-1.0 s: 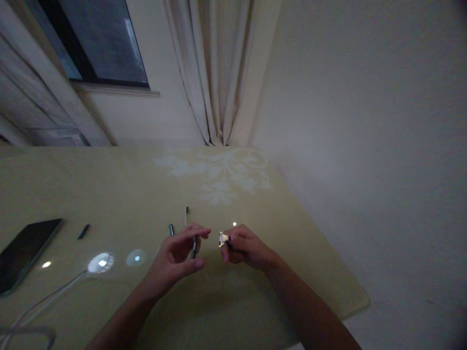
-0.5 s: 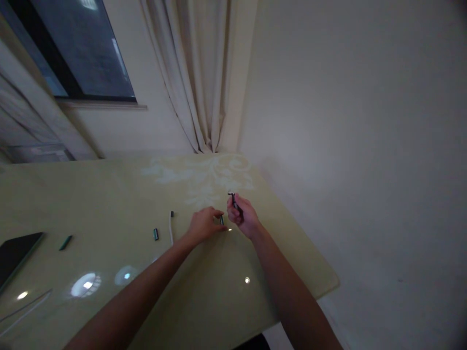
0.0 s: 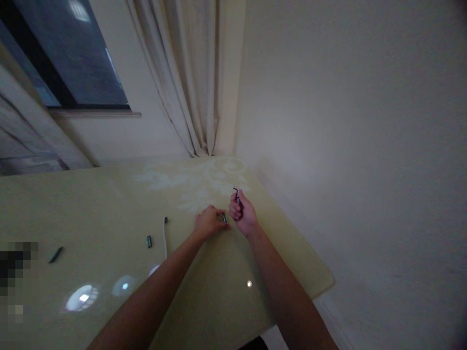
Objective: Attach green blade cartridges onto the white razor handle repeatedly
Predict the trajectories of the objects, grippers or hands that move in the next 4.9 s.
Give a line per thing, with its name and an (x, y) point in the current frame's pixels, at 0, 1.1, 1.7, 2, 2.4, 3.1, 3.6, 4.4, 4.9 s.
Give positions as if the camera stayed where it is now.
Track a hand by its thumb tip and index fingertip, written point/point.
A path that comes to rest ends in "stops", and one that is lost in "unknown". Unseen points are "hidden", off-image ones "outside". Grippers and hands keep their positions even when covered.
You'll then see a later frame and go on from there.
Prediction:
white and black razor handle: (239, 202) (213, 227) (202, 239) (202, 239) (202, 240) (201, 242) (201, 243) (205, 248) (205, 258)
green blade cartridge: (149, 241) (150, 240) (176, 245) (175, 245) (175, 246) (175, 248) (175, 248) (175, 254) (173, 253)
left hand: (224, 220)/(221, 213) (157, 243)/(155, 241) (185, 259)/(187, 241) (184, 258)/(187, 239) (184, 260)/(188, 239) (185, 262)/(188, 240) (184, 262)/(188, 240) (173, 245)/(170, 253) (181, 247)/(188, 263)
right hand: (238, 188)/(233, 198) (207, 214)/(205, 229) (187, 242)/(190, 250) (187, 246)/(190, 249) (187, 248)/(190, 250) (187, 254)/(190, 254) (186, 254)/(191, 253) (185, 268)/(186, 260) (189, 269)/(184, 256)

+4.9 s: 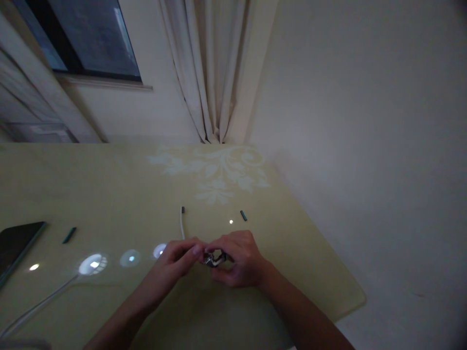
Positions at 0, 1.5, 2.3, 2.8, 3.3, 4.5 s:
white and black razor handle: (228, 258) (218, 253) (217, 256) (216, 256) (216, 256) (219, 252)
green blade cartridge: (205, 258) (193, 249) (197, 253) stops
left hand: (205, 245)/(209, 260) (198, 268)/(204, 235) (205, 277)/(209, 240) (204, 277)/(207, 241) (200, 276)/(207, 240) (205, 273)/(207, 239)
right hand: (211, 267)/(205, 253) (214, 247)/(216, 270) (212, 252)/(210, 277) (211, 252)/(207, 278) (210, 253)/(204, 276) (207, 257)/(214, 272)

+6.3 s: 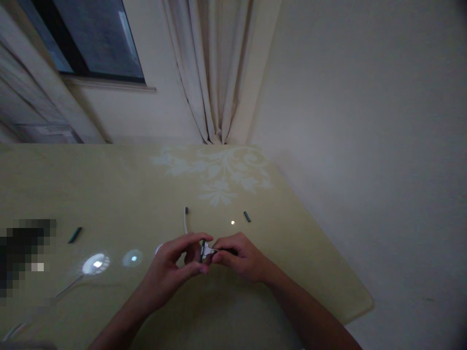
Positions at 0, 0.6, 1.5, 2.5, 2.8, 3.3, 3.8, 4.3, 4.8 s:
white and black razor handle: (223, 252) (222, 249) (223, 249) (259, 210) (264, 212) (260, 219) stops
green blade cartridge: (201, 251) (202, 247) (202, 245) (243, 201) (255, 200) (250, 201) (247, 201) (248, 202) (250, 204)
white toothbrush with dark bristles: (186, 229) (186, 229) (186, 229) (185, 230) (188, 228) (204, 231) (227, 238) (254, 211) (277, 201)
left hand: (208, 262)/(210, 239) (209, 257)/(210, 237) (203, 256)/(205, 233) (186, 237)/(179, 249) (190, 234)/(184, 246) (204, 242)/(197, 251) (224, 248)/(213, 259) (254, 214)/(248, 225) (244, 220)/(241, 210)
right hand: (210, 259)/(211, 267) (209, 252)/(209, 264) (208, 251)/(211, 257) (247, 204)/(245, 209) (259, 206)/(258, 212) (253, 207)/(256, 210) (250, 207)/(253, 209) (251, 194)/(246, 208) (271, 186)/(266, 199)

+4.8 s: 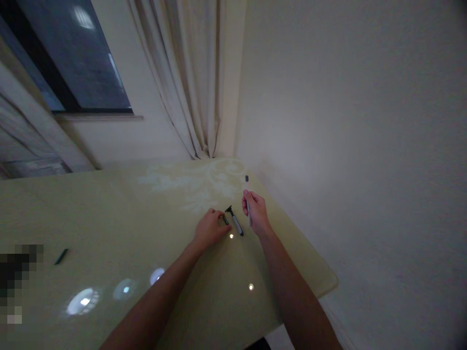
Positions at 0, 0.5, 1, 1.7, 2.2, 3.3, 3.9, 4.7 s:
green blade cartridge: (225, 220) (195, 242) (196, 241) (198, 245) (202, 252) (196, 254) (196, 252) (193, 250)
white toothbrush with dark bristles: (248, 201) (220, 219) (212, 232) (212, 233) (212, 237) (211, 236) (212, 234) (207, 240)
left hand: (228, 226)/(225, 217) (199, 245)/(196, 236) (197, 247)/(195, 233) (199, 252)/(197, 234) (199, 251)/(200, 250) (195, 267)/(201, 245) (199, 263)/(201, 243) (197, 262)/(198, 242)
right hand: (244, 189)/(244, 203) (206, 219)/(213, 230) (198, 237)/(204, 247) (198, 242)/(207, 246) (202, 249)/(208, 250) (202, 248)/(206, 251) (201, 241)/(205, 249) (197, 245)/(190, 257)

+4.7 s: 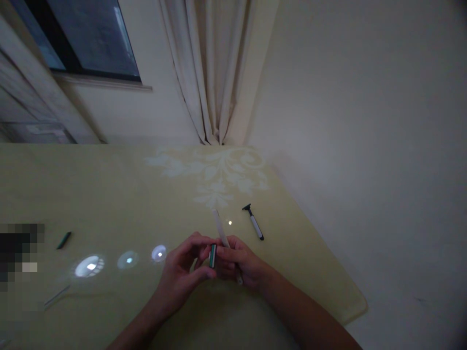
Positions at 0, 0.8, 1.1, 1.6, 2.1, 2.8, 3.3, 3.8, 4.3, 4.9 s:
green blade cartridge: (212, 256) (196, 296) (196, 296) (194, 299) (199, 287) (207, 244) (208, 243) (207, 247) (208, 250) (197, 244)
white toothbrush with dark bristles: (228, 246) (226, 246) (236, 233) (238, 227) (236, 227) (229, 235) (228, 236) (227, 238) (228, 238) (223, 236)
left hand: (217, 270)/(215, 244) (213, 246)/(214, 238) (203, 236)/(202, 238) (188, 298)/(198, 290) (195, 284)/(198, 286) (193, 251)/(206, 246) (207, 249)/(200, 225) (204, 250)/(205, 230) (207, 255)/(207, 236) (199, 249)/(199, 229)
right hand: (217, 250)/(207, 260) (211, 239)/(207, 247) (222, 223)/(218, 230) (225, 220)/(220, 227) (222, 221)/(218, 228) (212, 237)/(215, 245) (210, 242)/(215, 247) (208, 240)/(213, 248) (208, 245)/(213, 250) (219, 237)/(215, 236)

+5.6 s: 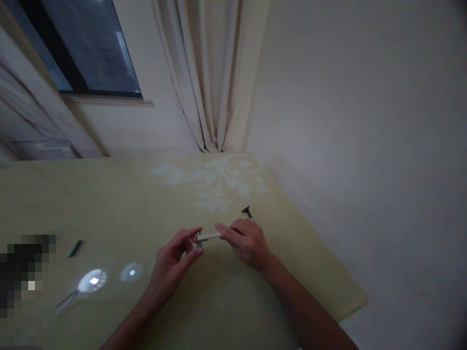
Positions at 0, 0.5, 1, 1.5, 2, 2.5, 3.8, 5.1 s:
white toothbrush with dark bristles: (225, 234) (220, 241) (224, 234) (218, 241) (226, 232) (224, 234) (221, 238) (224, 233)

